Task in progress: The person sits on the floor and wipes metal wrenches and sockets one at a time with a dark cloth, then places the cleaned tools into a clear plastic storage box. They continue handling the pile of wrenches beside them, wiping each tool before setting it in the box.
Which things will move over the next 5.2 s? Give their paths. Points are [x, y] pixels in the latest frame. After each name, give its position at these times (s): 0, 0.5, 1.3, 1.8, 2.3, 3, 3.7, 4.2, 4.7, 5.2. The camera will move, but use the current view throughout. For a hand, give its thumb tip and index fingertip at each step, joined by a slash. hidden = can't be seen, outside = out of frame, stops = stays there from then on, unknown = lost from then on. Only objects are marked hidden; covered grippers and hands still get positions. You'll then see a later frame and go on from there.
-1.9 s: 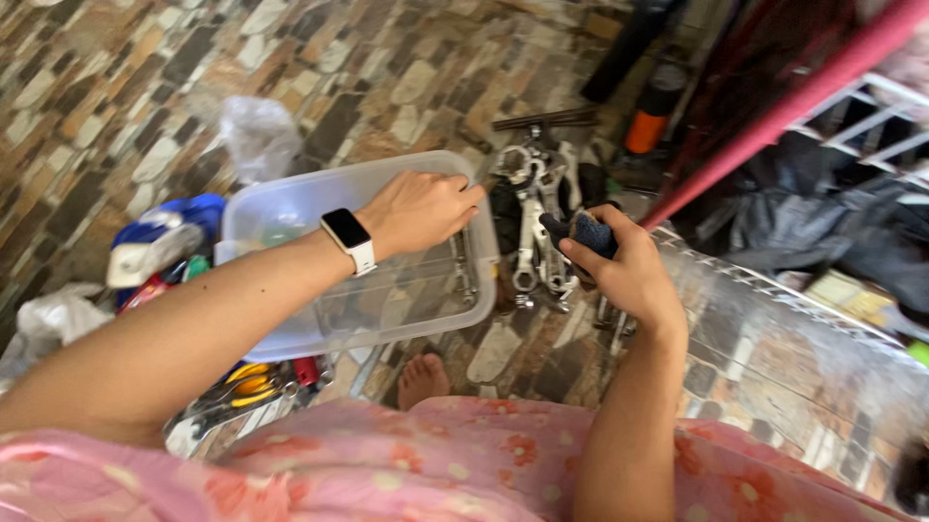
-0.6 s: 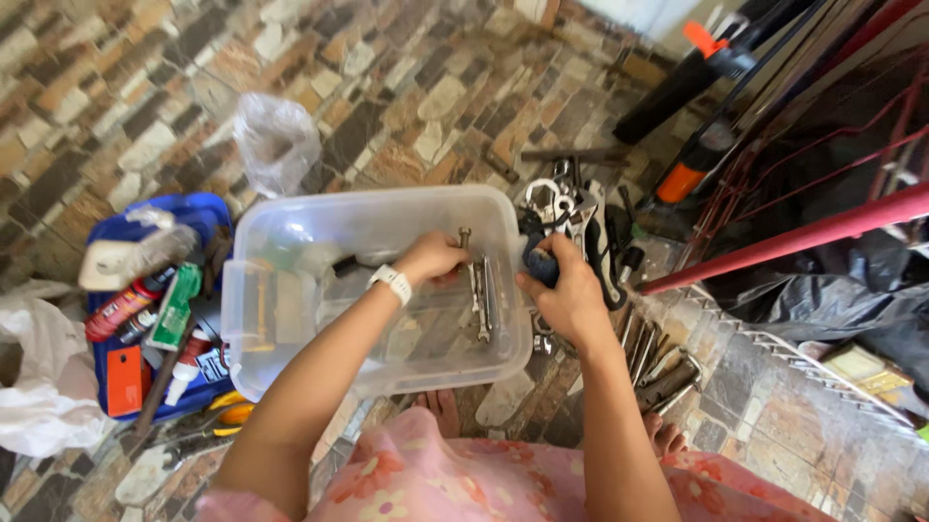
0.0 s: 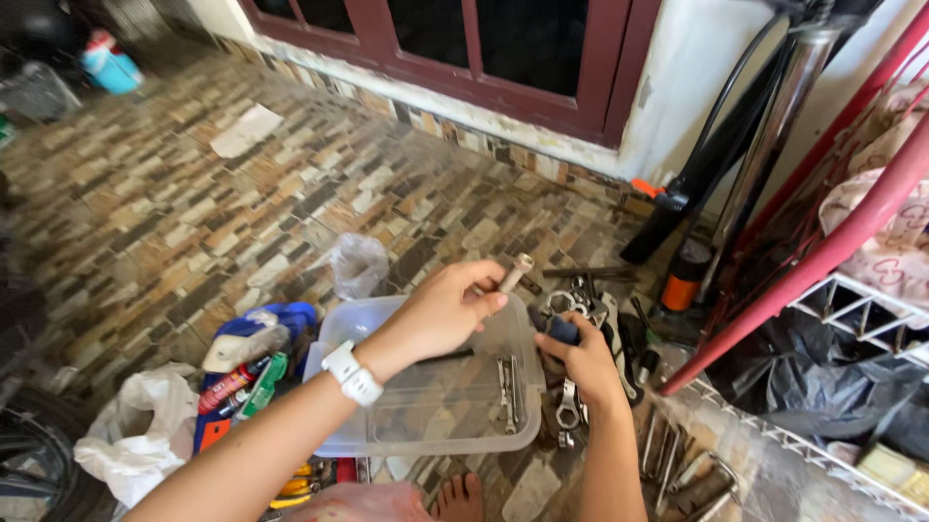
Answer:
dark blue cloth: [560, 332] [524, 315] [574, 342] [543, 358] [639, 400] [626, 424] [538, 351] [549, 345] stops
metal socket wrench: [511, 278] [509, 314] [538, 336] [518, 345] [618, 389] hidden hidden hidden hidden hidden
left hand: [501, 300]/[502, 295] [499, 329]/[497, 341] [524, 361]/[536, 363] [518, 359]/[513, 353] [528, 396]/[518, 367] [538, 407]/[527, 386] [469, 364]/[471, 362] [489, 367]/[489, 366] [490, 364]/[487, 362] [501, 357]/[489, 353]
right hand: [537, 336]/[549, 330] [520, 312]/[522, 290] [572, 325]/[563, 312] [537, 329]/[532, 319] [629, 374]/[632, 377] [624, 401]/[650, 411] [514, 353]/[534, 341] [524, 346]/[541, 337] stops

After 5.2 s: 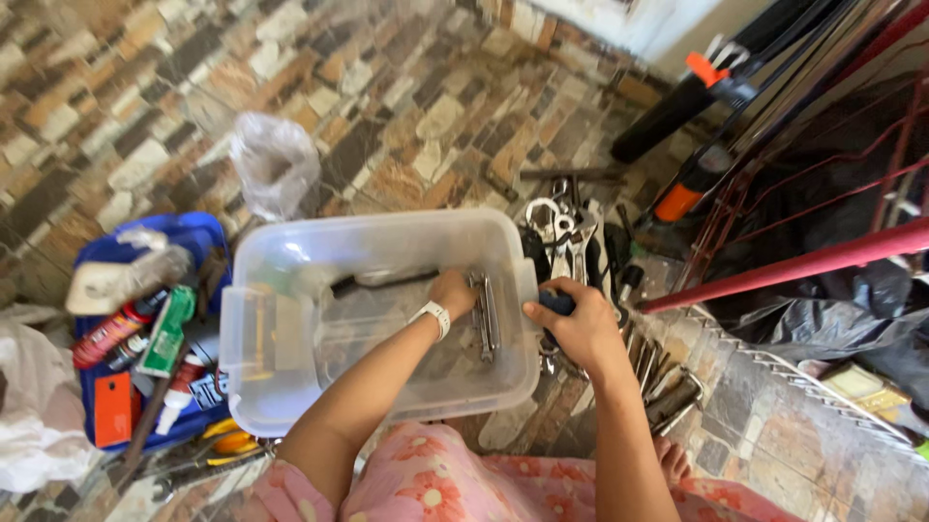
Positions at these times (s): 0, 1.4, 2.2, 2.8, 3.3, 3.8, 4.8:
dark blue cloth: [556, 302] [634, 328] [650, 341] [673, 363] [642, 350] [648, 359] [660, 359]
small silver open-end wrench: hidden [626, 331] [622, 367] [659, 343] [617, 365] [653, 354] [659, 332]
left hand: [480, 289]/[465, 284] [592, 357]/[581, 342] [602, 384]/[594, 402] [608, 369]/[608, 395] [609, 391]/[591, 400] [613, 374]/[608, 415] [583, 374]/[589, 350]
right hand: [527, 307]/[544, 290] [636, 316]/[627, 301] [654, 330]/[643, 321] [672, 352]/[656, 323] [621, 344]/[616, 344] [654, 363]/[638, 336] [660, 327]/[643, 327]

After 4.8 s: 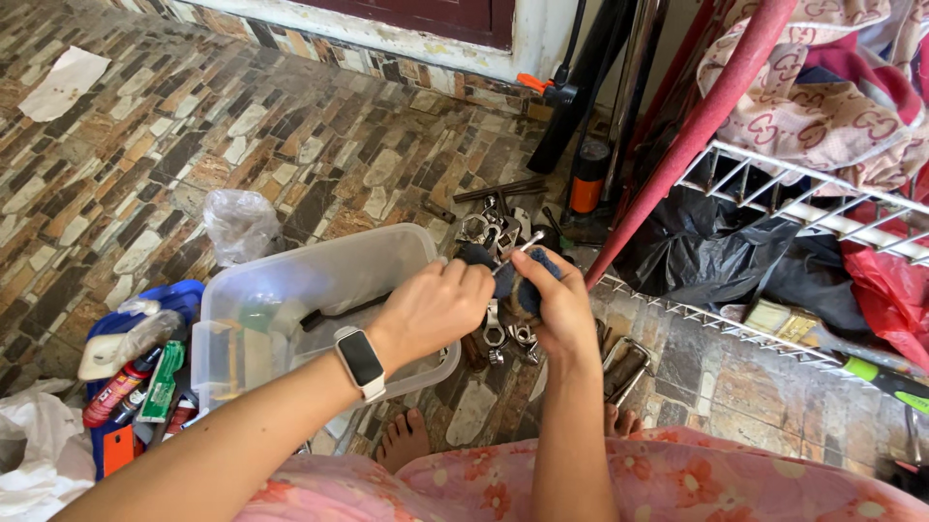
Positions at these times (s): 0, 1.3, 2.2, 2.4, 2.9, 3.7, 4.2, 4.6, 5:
dark blue cloth: [525, 280] [525, 320] [593, 327] [582, 337] [582, 337] [494, 255] [453, 271] stops
small silver open-end wrench: [514, 257] [510, 322] [580, 315] [578, 318] [571, 332] stops
silver combination wrench: hidden hidden hidden hidden hidden hidden [426, 286] [433, 287] [422, 265]
left hand: [469, 297]/[470, 279] [484, 321]/[485, 317] [502, 336]/[514, 328] [486, 338]/[500, 332] [479, 342]/[489, 335] [425, 310]/[434, 295] [432, 331]/[430, 327] [445, 328]/[444, 324] [428, 325]/[425, 321]
right hand: [518, 255]/[510, 259] [516, 340]/[518, 326] [587, 310]/[604, 307] [573, 319]/[594, 312] [583, 315]/[599, 314] [479, 251]/[487, 243] [446, 270]/[455, 257] [448, 264]/[457, 252] [446, 271]/[455, 255]

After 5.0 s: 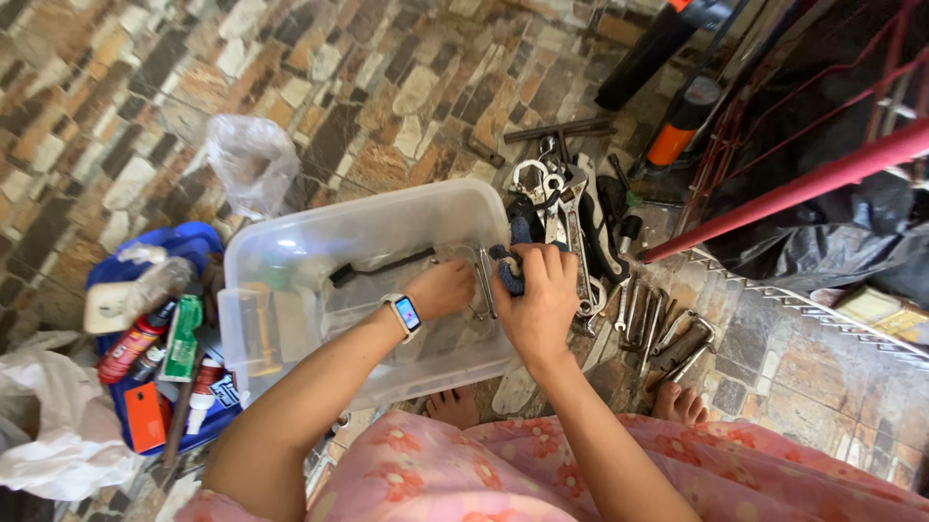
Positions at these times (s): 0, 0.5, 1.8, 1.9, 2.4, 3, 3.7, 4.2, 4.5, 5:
dark blue cloth: [511, 270] [537, 262] [671, 274] [709, 266] [649, 275] [686, 280] [615, 308] [690, 279] [740, 276] [633, 277]
silver combination wrench: [480, 277] [484, 266] [780, 349] [764, 348] [784, 350] [816, 392] [723, 323] [834, 372] [788, 353] [771, 357]
left hand: [458, 300]/[454, 294] [397, 223]/[412, 205] [609, 282]/[611, 283] [613, 289]/[618, 295] [628, 291]/[629, 281] [612, 298]/[625, 308] [577, 274]/[586, 288] [625, 313]/[624, 301] [642, 315]/[633, 336] [638, 310]/[628, 328]
right hand: [500, 268]/[515, 250] [519, 267]/[528, 263] [666, 265]/[682, 253] [707, 246]/[728, 240] [647, 258]/[644, 257] [695, 269]/[693, 273] [637, 269]/[605, 283] [669, 261]/[683, 275] [788, 245]/[769, 258] [675, 236]/[657, 258]

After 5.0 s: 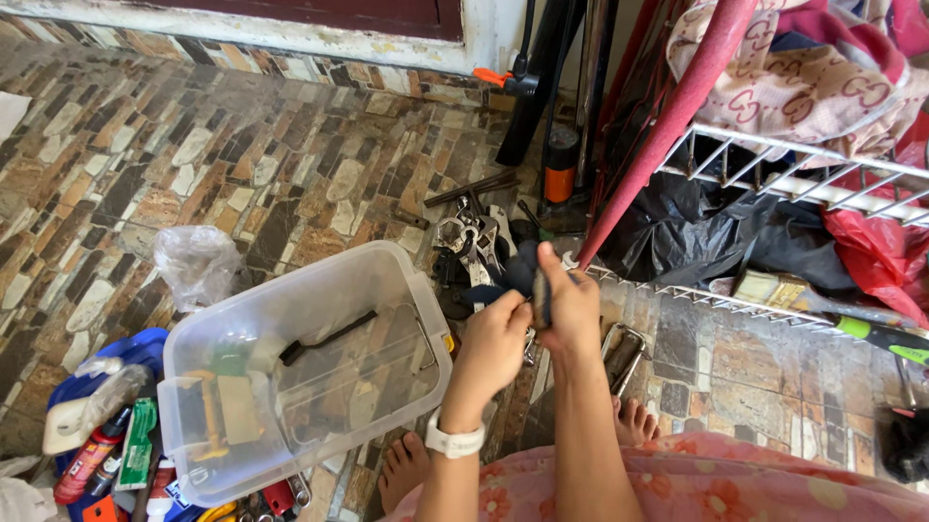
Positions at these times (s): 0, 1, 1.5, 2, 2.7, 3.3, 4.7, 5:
dark blue cloth: [525, 283] [526, 291] [522, 331] [552, 298] [527, 289] [550, 280] [600, 280] [564, 289]
silver combination wrench: [540, 287] [541, 260] [482, 298] [486, 282] [527, 285] [529, 281] [571, 265] [474, 285]
left hand: [526, 305]/[525, 324] [492, 288]/[481, 292] [463, 274]/[462, 269] [436, 268]/[406, 249] [510, 309]/[502, 316] [511, 299]/[507, 327] [523, 268]/[523, 259] [423, 310]/[427, 287]
right hand: [547, 244]/[541, 265] [524, 263]/[513, 273] [490, 333]/[503, 328] [536, 268]/[532, 277] [533, 261]/[524, 273] [567, 250]/[550, 261] [639, 243]/[614, 255] [597, 258]/[576, 254]

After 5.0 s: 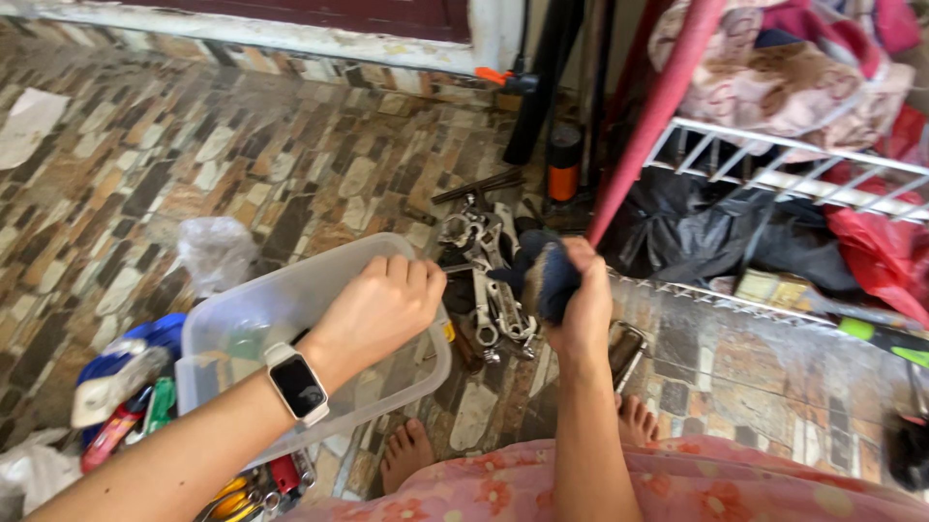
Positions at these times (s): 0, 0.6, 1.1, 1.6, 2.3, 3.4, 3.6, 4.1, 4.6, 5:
dark blue cloth: [546, 277] [453, 308] [484, 300] [483, 307] [563, 348] [512, 304] [512, 310] [512, 306] [552, 264] [556, 222]
silver combination wrench: [456, 268] [442, 309] [448, 300] [491, 328] [540, 360] stops
thin silver wrench: hidden hidden hidden hidden hidden hidden hidden [387, 332] [439, 207] hidden
left hand: [410, 293]/[415, 272] [407, 328]/[401, 318] [398, 320]/[398, 315] [408, 300]/[414, 262] [348, 339]/[357, 324] [409, 342]/[408, 339] [403, 343]/[402, 339] [364, 332]/[368, 330] [414, 229]/[419, 222] [533, 240]/[531, 237]
right hand: [577, 248]/[557, 244] [448, 319]/[440, 290] [481, 302]/[477, 285] [473, 318]/[476, 307] [560, 327]/[582, 330] [500, 306]/[516, 304] [501, 309]/[518, 306] [497, 302]/[512, 297] [564, 240]/[557, 237] [545, 227]/[560, 202]

